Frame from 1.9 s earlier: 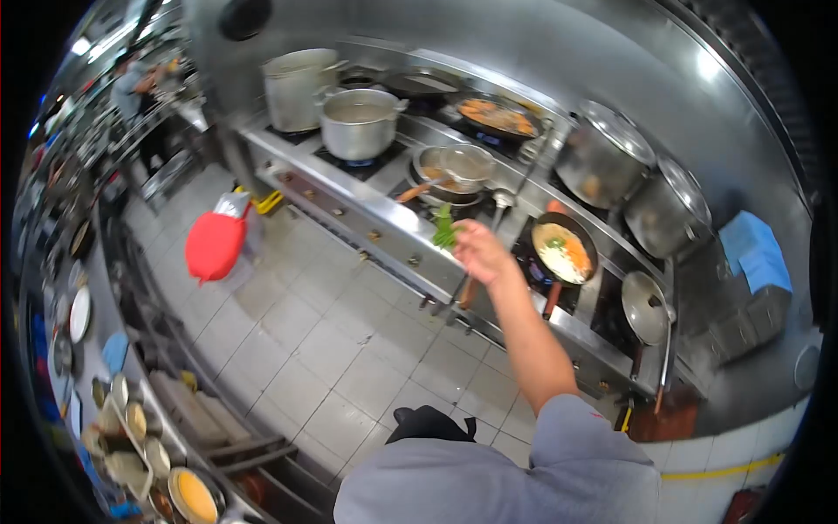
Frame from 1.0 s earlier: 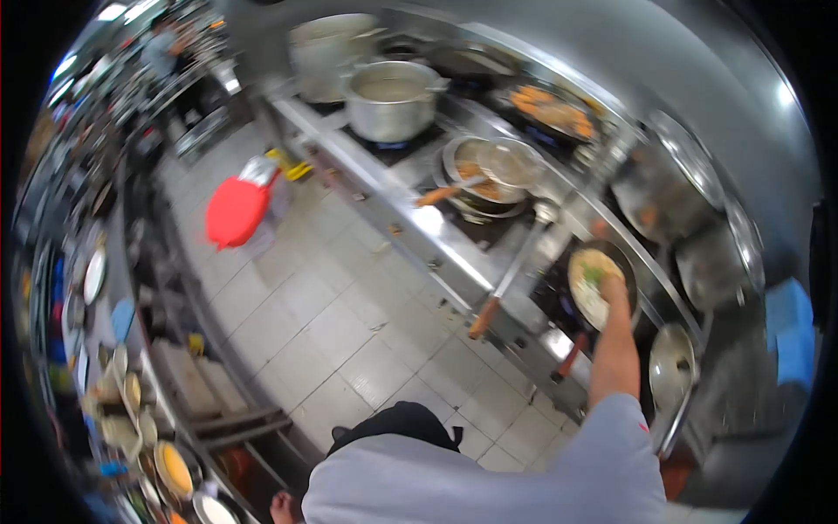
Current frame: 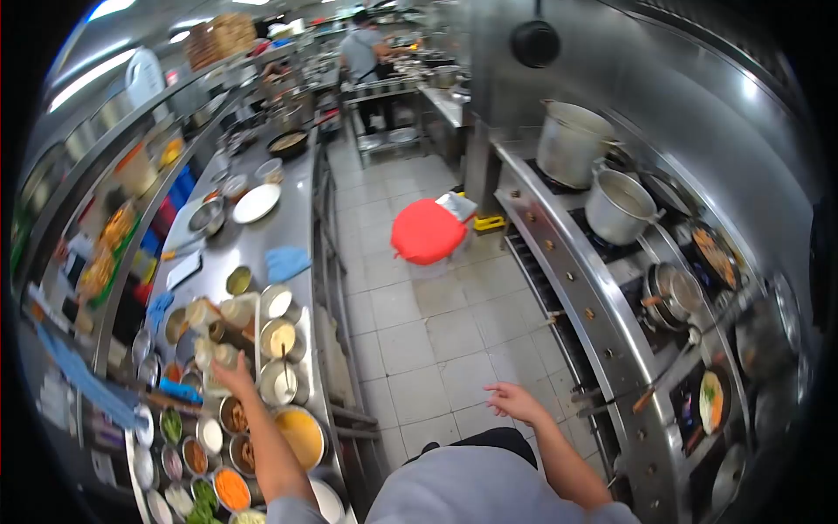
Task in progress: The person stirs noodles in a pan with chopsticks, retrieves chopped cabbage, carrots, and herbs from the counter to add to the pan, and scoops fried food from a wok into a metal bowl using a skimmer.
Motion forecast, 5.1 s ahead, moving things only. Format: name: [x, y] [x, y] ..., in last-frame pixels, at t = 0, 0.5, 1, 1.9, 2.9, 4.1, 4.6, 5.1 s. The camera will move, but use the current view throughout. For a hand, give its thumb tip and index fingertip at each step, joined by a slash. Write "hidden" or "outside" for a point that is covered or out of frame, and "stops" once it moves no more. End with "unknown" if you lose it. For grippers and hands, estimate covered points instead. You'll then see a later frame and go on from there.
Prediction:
squeeze bottle of dark sauce: [225, 360] [293, 340] [645, 423] [722, 441] [719, 448] [389, 416] [219, 357] hidden
left hand: [240, 348]/[212, 353] [303, 348]/[266, 322] [594, 427]/[600, 385] [468, 470]/[471, 459] [503, 461]/[498, 451] [404, 425]/[376, 399] [246, 367]/[238, 360] unknown
right hand: [492, 395]/[488, 384] [362, 384]/[356, 315] [638, 417]/[661, 384] [717, 435]/[719, 415] [716, 437]/[719, 418] [520, 419]/[529, 383] [564, 445]/[567, 431] unknown

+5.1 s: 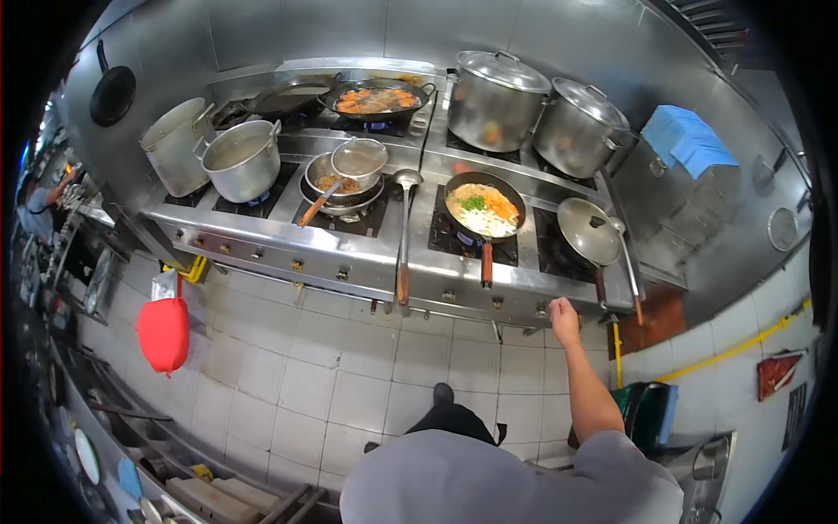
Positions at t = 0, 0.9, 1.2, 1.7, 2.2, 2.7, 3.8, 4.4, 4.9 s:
long steel ladle with wooden handle: [405, 233] [414, 219] [480, 204] [492, 246] [506, 250] [508, 254] [541, 246] [522, 257] [515, 261]

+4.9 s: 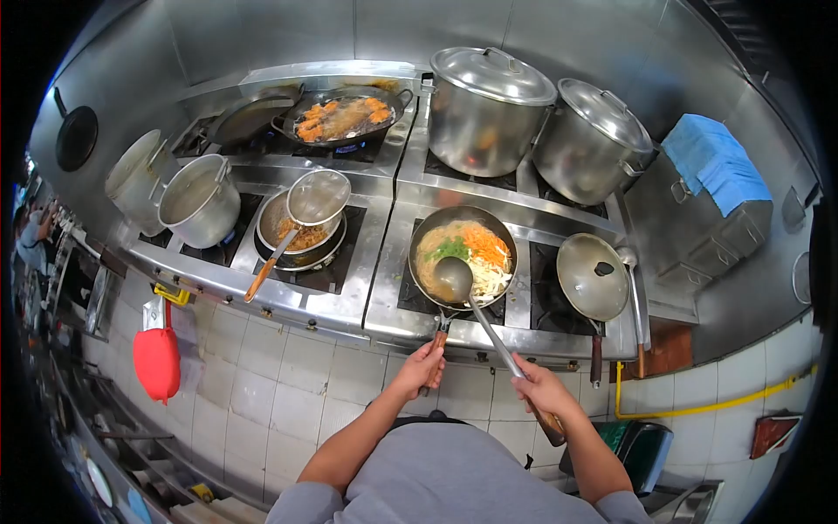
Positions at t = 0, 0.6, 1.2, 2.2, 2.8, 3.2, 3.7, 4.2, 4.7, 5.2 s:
long steel ladle with wooden handle: [494, 338] [533, 306] [533, 302] [503, 299] [494, 330] [490, 338] [491, 293] [495, 307] [494, 305] [510, 317]
right hand: [515, 378]/[513, 352] [542, 346]/[545, 321] [545, 351]/[550, 322] [517, 338]/[519, 315] [522, 371]/[522, 345] [510, 373]/[508, 354] [506, 338]/[510, 307] [531, 344]/[520, 313] [507, 353]/[514, 322] [507, 355]/[520, 326]

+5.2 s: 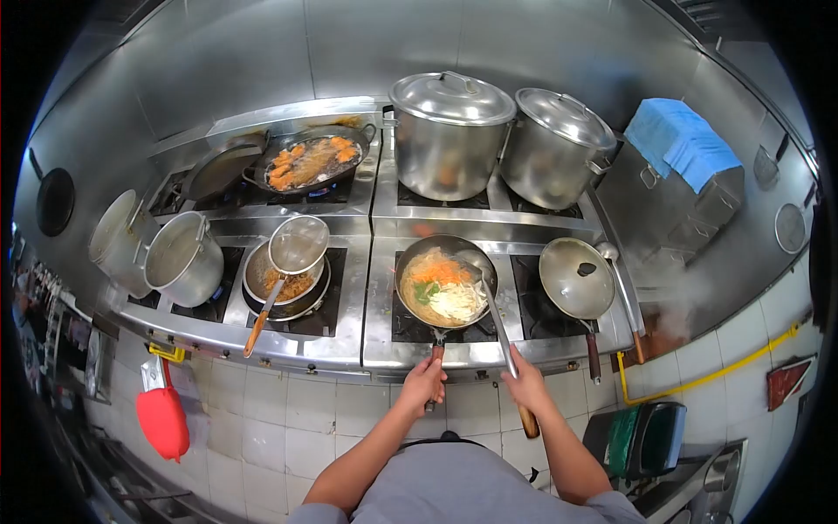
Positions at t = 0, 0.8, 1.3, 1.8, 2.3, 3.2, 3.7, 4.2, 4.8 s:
long steel ladle with wooden handle: [501, 334] [504, 344] [490, 353] [371, 318] [355, 312] stops
glass lid with black knob: [576, 278] [576, 278] [576, 278] [576, 278] [576, 278] [493, 264] [448, 274] stops
left hand: [439, 359]/[443, 358] [435, 358]/[439, 355] [437, 351]/[442, 350] [367, 387]/[375, 378] [362, 377]/[357, 368] [375, 473]/[371, 473] [377, 503]/[375, 503] [393, 505]/[388, 502] outside
right hand: [505, 370]/[512, 340] [514, 388]/[522, 360] [486, 392]/[497, 368] [362, 349]/[367, 343] [551, 267]/[560, 245] [501, 258]/[496, 248] [449, 270]/[444, 260] [483, 345]/[480, 357] [424, 370]/[433, 369]

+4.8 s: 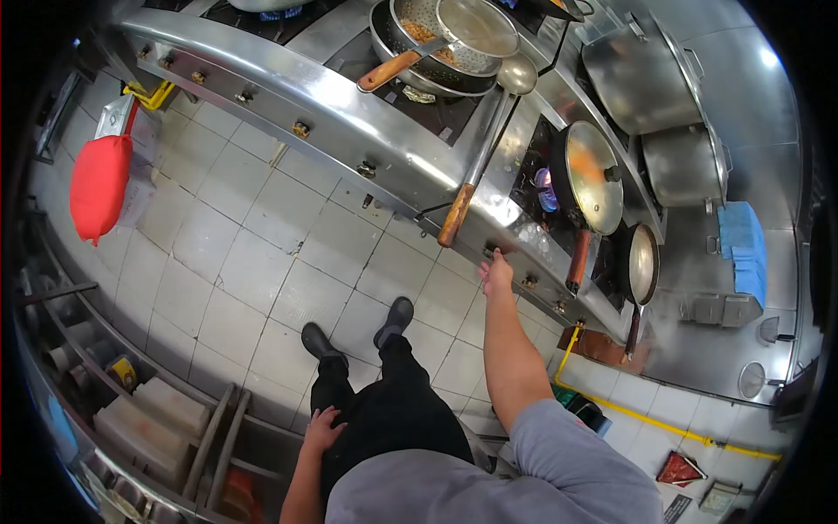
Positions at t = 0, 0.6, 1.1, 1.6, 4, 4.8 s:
left hand: [345, 424]/[338, 408] [340, 418]/[332, 403] [265, 413]/[266, 406] [255, 390]/[252, 376] unknown
right hand: [495, 246]/[495, 250] [474, 263]/[487, 262] [444, 355]/[448, 359] [444, 355]/[442, 352] unknown

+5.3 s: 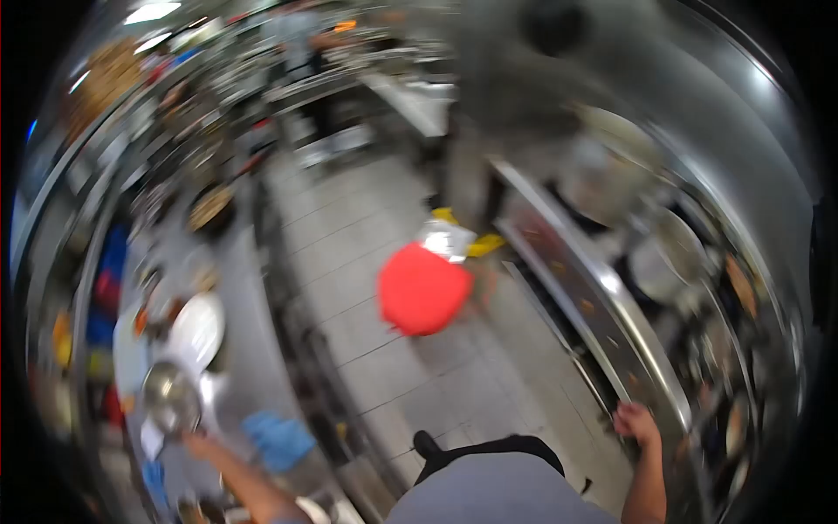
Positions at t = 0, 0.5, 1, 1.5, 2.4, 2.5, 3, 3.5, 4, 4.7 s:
perforated metal bowl: [172, 398] [456, 338] [655, 352] [677, 351] [696, 363] [704, 361] [727, 343] [734, 329] [733, 327] [736, 322]
mesh skimmer with wooden handle: [718, 342] [718, 342] [749, 332] [746, 295] [735, 291] [734, 292] [735, 287] [750, 302] [731, 326] [748, 293]
scoop of fried food pieces: [735, 276] [735, 276] [735, 276] [735, 276] [735, 276] [735, 276] [735, 276] [751, 289] [701, 335] [699, 330]
left hand: [186, 425]/[188, 423] [473, 397]/[462, 386] [643, 371]/[636, 358] [658, 359]/[659, 351] [680, 370]/[680, 364] [689, 364]/[688, 363] [713, 345]/[711, 343] [722, 324]/[719, 323] stops
right hand: [623, 411]/[620, 406] [727, 397]/[716, 405] [736, 387]/[731, 385] [765, 326]/[764, 326] [765, 339]/[763, 330] [765, 339]/[763, 331] [759, 332]/[757, 328] [776, 366]/[774, 358] [762, 405]/[767, 391] [766, 352]/[770, 341]

